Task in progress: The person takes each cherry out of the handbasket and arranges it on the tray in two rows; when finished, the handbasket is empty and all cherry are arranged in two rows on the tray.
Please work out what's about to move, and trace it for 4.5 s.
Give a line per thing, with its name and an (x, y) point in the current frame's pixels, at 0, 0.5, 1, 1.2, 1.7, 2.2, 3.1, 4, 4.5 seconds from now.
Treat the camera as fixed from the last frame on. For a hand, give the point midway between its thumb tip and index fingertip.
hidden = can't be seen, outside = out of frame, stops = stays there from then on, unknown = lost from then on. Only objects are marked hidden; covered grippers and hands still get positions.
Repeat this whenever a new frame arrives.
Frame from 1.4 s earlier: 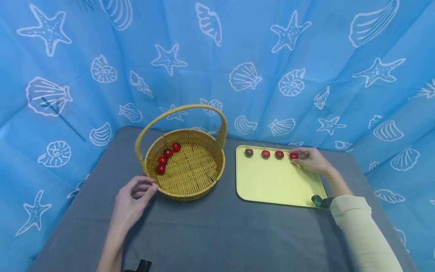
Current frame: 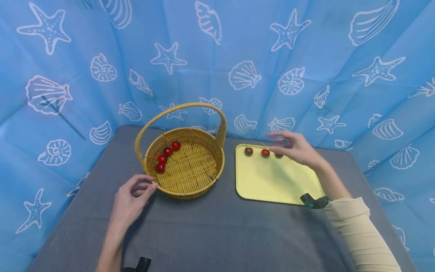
red cherry: (176, 146) (176, 146) (176, 146) (176, 146) (176, 146) (176, 146) (176, 151) (182, 143) (193, 139)
right hand: (273, 143) (248, 149) (218, 150) (206, 147) (188, 142) (180, 141) (179, 152) (183, 146) (192, 144)

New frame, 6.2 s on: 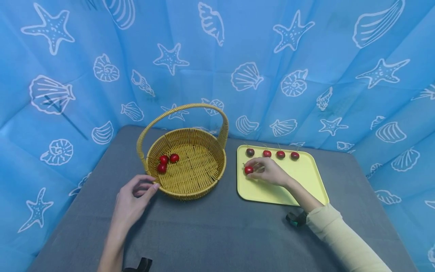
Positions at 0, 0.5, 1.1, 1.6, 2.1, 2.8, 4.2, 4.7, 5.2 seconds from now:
red cherry: (174, 158) (174, 158) (174, 158) (174, 158) (174, 158) (174, 158) (174, 158) (178, 152) (189, 150)
right hand: (251, 173) (252, 173) (250, 159) (232, 155) (210, 150) (183, 146) (178, 158) (182, 152) (191, 151)

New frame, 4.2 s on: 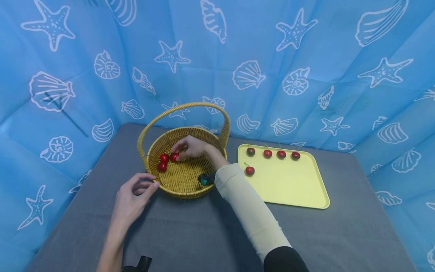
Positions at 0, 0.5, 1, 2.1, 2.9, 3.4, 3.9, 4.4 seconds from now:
red cherry: (175, 156) (179, 151) (190, 148) (253, 145) (268, 169) (270, 172) stops
right hand: (178, 156) (183, 151) (192, 149) (254, 147) (271, 171) (271, 173) (275, 169) (263, 159)

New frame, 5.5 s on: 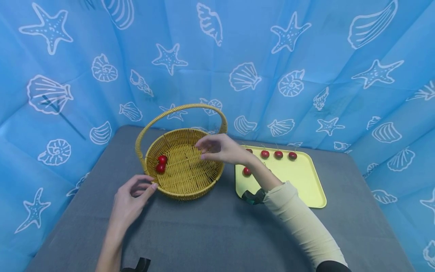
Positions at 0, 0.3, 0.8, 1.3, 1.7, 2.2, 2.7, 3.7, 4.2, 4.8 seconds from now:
red cherry: (162, 159) (162, 159) (162, 159) (162, 159) (162, 159) (163, 161) (165, 159) (199, 146) (245, 149) (273, 162)
right hand: (203, 153) (190, 151) (175, 150) (168, 151) (168, 158) (167, 162) (167, 160) (201, 149) (248, 152) (278, 164)

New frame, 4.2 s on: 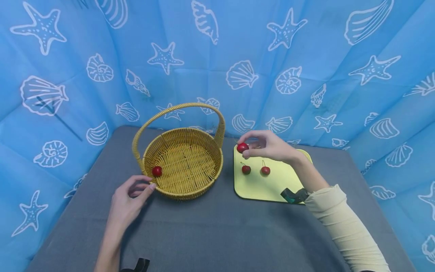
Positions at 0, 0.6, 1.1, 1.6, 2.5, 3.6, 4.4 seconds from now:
red cherry: (243, 147) (272, 161) (279, 170) stops
right hand: (246, 151) (276, 163) (282, 172) (283, 172) (267, 160) (200, 155) (167, 153)

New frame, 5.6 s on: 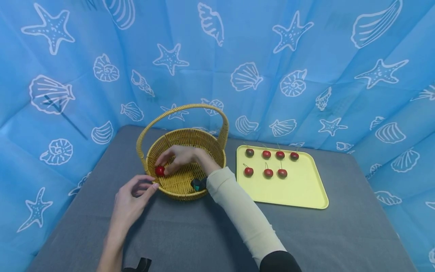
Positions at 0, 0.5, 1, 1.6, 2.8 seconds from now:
red cherry: (160, 171) (159, 170) (170, 156) (209, 150) (295, 163)
right hand: (165, 170) (163, 172) (173, 157) (211, 151) (297, 164)

